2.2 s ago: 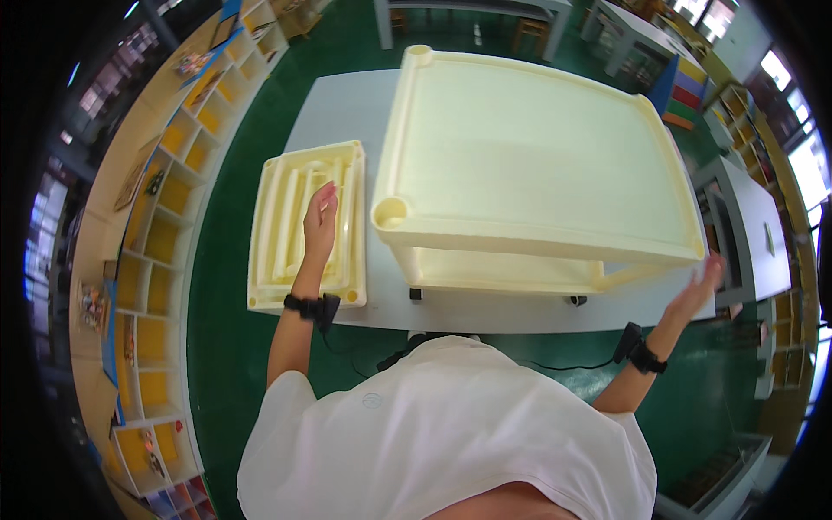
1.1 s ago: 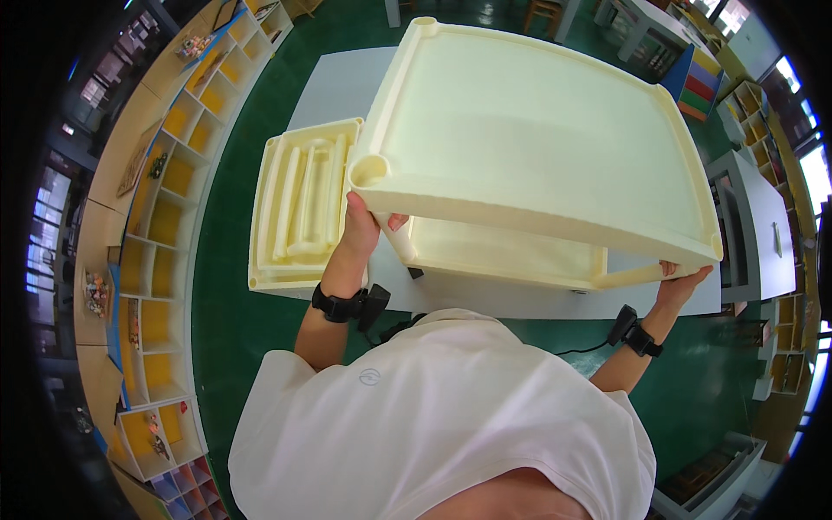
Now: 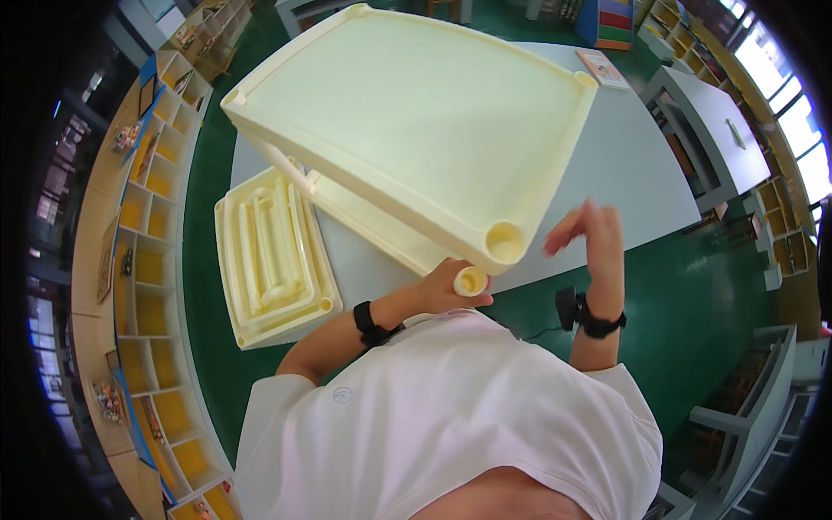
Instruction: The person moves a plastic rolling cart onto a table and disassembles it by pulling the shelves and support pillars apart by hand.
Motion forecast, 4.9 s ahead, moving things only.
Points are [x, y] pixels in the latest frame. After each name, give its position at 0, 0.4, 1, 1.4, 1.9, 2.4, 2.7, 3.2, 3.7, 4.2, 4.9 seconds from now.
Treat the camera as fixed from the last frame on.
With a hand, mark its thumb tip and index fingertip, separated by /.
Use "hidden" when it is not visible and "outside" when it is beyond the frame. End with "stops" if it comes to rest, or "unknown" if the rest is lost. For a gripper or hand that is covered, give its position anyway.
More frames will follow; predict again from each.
cream plastic shelf tray: [416, 123] [418, 103] [464, 98] [474, 101] [470, 98] [453, 99] [449, 91] [451, 87] [452, 88] [429, 122] [426, 121]
cream cart base with wheels: [383, 224] [383, 206] [439, 217] [491, 216] [475, 217] [457, 206] [447, 197] [453, 204] [455, 197] [458, 198] [474, 203]
cream support pillar: hidden hidden hidden [614, 158] [601, 186] [585, 210] [569, 221] [576, 231] [562, 234] [521, 249] [424, 252]
cream support pillar: [279, 162] [284, 138] hidden hidden hidden hidden hidden hidden hidden [594, 131] [578, 168]
cream support pillar: [469, 281] [435, 255] [339, 176] hidden hidden hidden hidden hidden hidden [416, 40] [440, 12]
cream support pillar: hidden hidden [504, 248] [407, 251] [368, 242] [339, 218] [324, 195] [321, 191] [328, 165] [321, 128] [317, 93]
left hand: [490, 304]/[485, 289] [461, 282]/[445, 276] [351, 180]/[336, 171] [363, 238]/[385, 192] [315, 224]/[358, 208] [264, 188]/[310, 157] [246, 151]/[293, 132] [241, 146]/[285, 119] [249, 130]/[276, 98] [391, 185]/[403, 178] [436, 200]/[437, 153]
right hand: [579, 205]/[562, 230] [591, 91]/[568, 83] [520, 242]/[513, 224] [500, 225]/[490, 218] [662, 170]/[650, 154] [652, 185]/[626, 157] [633, 195]/[602, 177] [632, 194]/[596, 183] [609, 188]/[575, 194] [521, 225]/[534, 214] [410, 281]/[409, 266]

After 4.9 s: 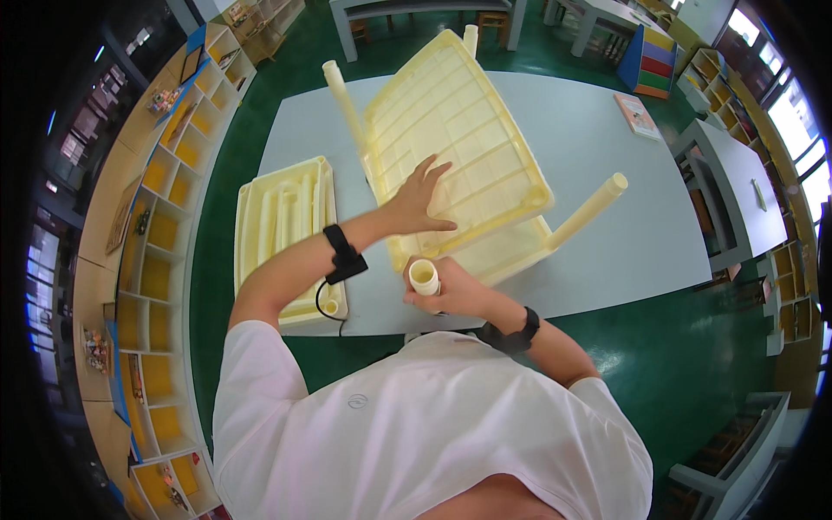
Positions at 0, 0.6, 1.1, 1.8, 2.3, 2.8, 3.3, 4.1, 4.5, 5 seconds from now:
cream plastic shelf tray: [449, 146] [450, 152] [302, 108] [379, 205] [408, 242] [417, 259] [423, 254] stops
cream cart base with wheels: [481, 234] [480, 228] [539, 187] [617, 208] [607, 205] [601, 204] stops
cream support pillar: [421, 276] [420, 294] [534, 233] [619, 235] [619, 250] stops
cream support pillar: [586, 212] [593, 214] [653, 210] [703, 273] [702, 264] stops
cream support pillar: [471, 42] [473, 43] [564, 79] [595, 95] [576, 91] [562, 97] stops
cream support pillar: [345, 107] [353, 103] [528, 99] [673, 135] [657, 121] [645, 120] stops
stacked cream trays holding tubes: [287, 238] [287, 238] [287, 238] [287, 238] [287, 238] [287, 238] [287, 238] [273, 240] [279, 245] [307, 258]
left hand: [446, 226]/[453, 180] [519, 132]/[515, 133] outside [286, 179]/[295, 173] [331, 314]/[348, 308] [358, 330]/[360, 335] [331, 355]/[333, 358] [259, 304]/[262, 294] [254, 321]/[258, 304] [268, 334]/[271, 316]
right hand: [408, 301]/[410, 286] [417, 312]/[418, 306] [493, 264]/[496, 261] [576, 262]/[576, 263] [574, 273]/[575, 274] [573, 304]/[590, 287] [502, 305]/[499, 293] [344, 275]/[354, 263] [353, 282]/[360, 265] [407, 293]/[412, 278]

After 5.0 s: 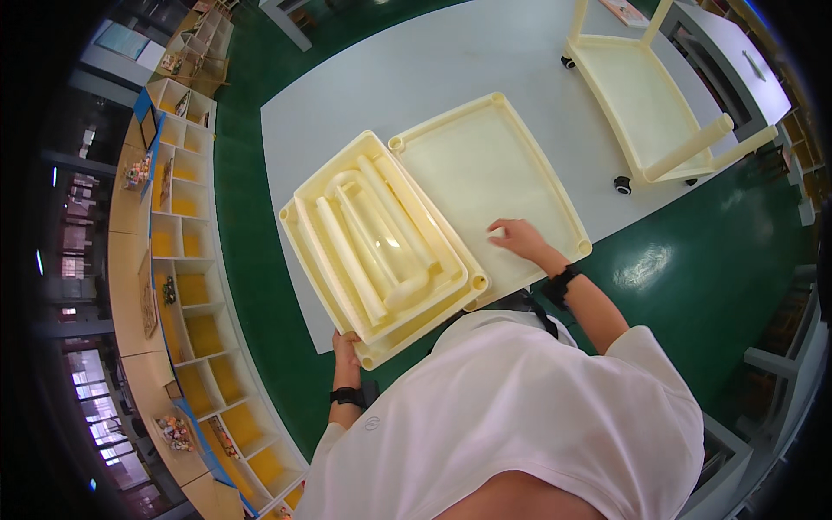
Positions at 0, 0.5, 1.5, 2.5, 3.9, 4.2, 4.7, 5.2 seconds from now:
cream plastic shelf tray: [494, 192] [496, 183] [501, 161] [488, 176] [486, 180] [494, 178] stops
stacked cream trays holding tubes: [378, 244] [347, 250] [346, 247] [341, 250] [347, 245] [346, 249] [344, 248] [385, 203]
left hand: [355, 339]/[350, 318] [328, 334]/[324, 315] [321, 318]/[316, 315] [313, 315]/[309, 316] [324, 316]/[318, 317] [325, 319]/[319, 321] [327, 319]/[319, 314] [337, 286]/[329, 278]
right hand: [493, 242]/[491, 226] [561, 243]/[553, 222] [516, 227]/[508, 200] [525, 228]/[501, 227] [528, 265]/[504, 257] [450, 238]/[438, 226] [401, 229]/[396, 217] [446, 216]/[441, 184]

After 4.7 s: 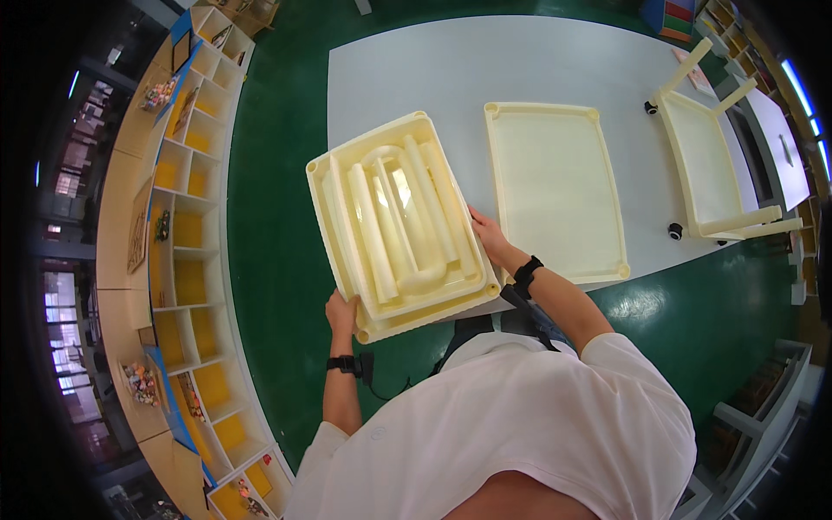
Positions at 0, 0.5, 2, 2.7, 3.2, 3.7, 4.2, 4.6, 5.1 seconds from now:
cream cart base with wheels: [702, 162] [702, 162] [702, 162] [702, 162] [700, 168] [638, 183] [591, 169] stops
cream support pillar: [738, 221] [738, 221] [738, 221] [738, 221] [696, 197] [611, 267] [560, 252] [542, 263] [430, 198]
cream support pillar: [770, 229] [770, 229] [770, 229] [770, 229] [768, 233] [749, 246] [735, 233] stops
cream support pillar: [684, 66] [684, 66] [684, 66] [684, 66] [689, 61] [631, 63] [583, 41] stops
cream support pillar: [734, 96] [734, 96] [734, 96] [734, 96] [739, 100] [697, 76] [665, 51] stops
stacked cream trays holding tubes: [399, 224] [466, 188] [427, 217] [414, 216] stops
left hand: [356, 296]/[346, 289] [386, 264]/[376, 253] [379, 287]/[369, 277] [295, 303]/[293, 292] [591, 231]/[594, 218] [647, 254]/[637, 267] [593, 241]/[577, 259] [544, 259]/[533, 267] [456, 240]/[450, 228]
right hand: [468, 218]/[462, 204] [526, 217]/[524, 183] [498, 238]/[504, 199] [757, 219]/[776, 233] [679, 194]/[682, 198] [597, 267]/[587, 236] [561, 239]/[552, 214] [550, 238]/[539, 213] [552, 232]/[541, 208]

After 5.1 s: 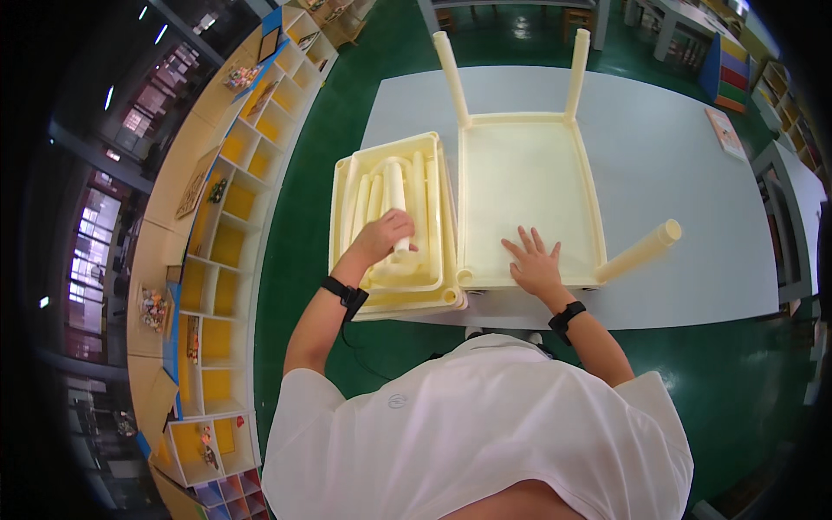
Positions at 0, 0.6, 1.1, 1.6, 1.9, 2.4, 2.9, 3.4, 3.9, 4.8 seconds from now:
cream cart base with wheels: [528, 198] [526, 200] [565, 215] [579, 235] [561, 233] [561, 233] [561, 233] [561, 233] [561, 233] [581, 223]
cream support pillar: [397, 205] [402, 226] [402, 226] [402, 226] hidden hidden hidden hidden hidden hidden
cream support pillar: [640, 252] [639, 255] [602, 300] [483, 264] [449, 255] [433, 252] [435, 251] [387, 192] [402, 211] [414, 198]
cream support pillar: [451, 78] [449, 81] [579, 80] [680, 145] [673, 153] [673, 153] [673, 153] [673, 153] [673, 153] [698, 171]
cream support pillar: [577, 74] [576, 77] [682, 150] [715, 281] [698, 297] stops
left hand: [413, 244]/[409, 233] [491, 292]/[514, 272] [521, 278]/[542, 261] [510, 250]/[496, 263] [456, 246]/[444, 251] [432, 232]/[423, 244] [428, 263]/[415, 260] [320, 199]/[330, 207] [411, 264]/[413, 249] [503, 270]/[530, 255]
right hand: [516, 264]/[509, 240] [689, 235]/[668, 215] [628, 294]/[595, 270] [587, 272]/[593, 246] [565, 277]/[571, 249] [559, 274]/[564, 247] unknown

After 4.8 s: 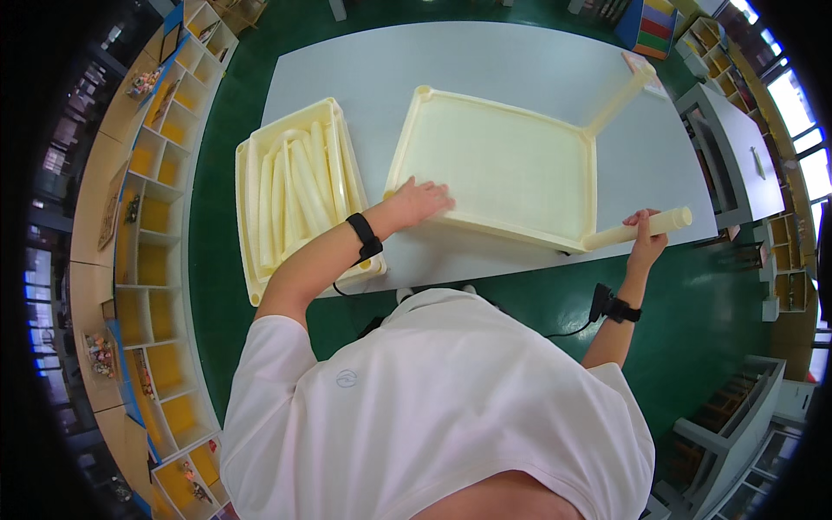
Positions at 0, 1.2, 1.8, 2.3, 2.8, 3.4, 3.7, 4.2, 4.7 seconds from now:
cream cart base with wheels: [497, 166] [433, 140] [433, 140] [433, 140] [435, 150] [487, 142] [493, 168] [484, 176] [484, 176]
cream support pillar: [619, 101] [563, 182] [563, 182] [563, 182] [564, 192] [465, 204] [380, 192] [376, 209] [358, 218]
cream support pillar: [638, 229] [352, 200] [285, 169] [322, 177] stops
left hand: [423, 227]/[449, 207] [363, 196]/[352, 211] [279, 149]/[282, 165] [331, 218]/[327, 208] [407, 239]/[418, 213] [463, 176]/[468, 163] [409, 163]/[403, 184] [408, 200]/[392, 221] [386, 231]/[369, 238]
right hand: [640, 211]/[638, 212] [455, 228]/[449, 204] unknown

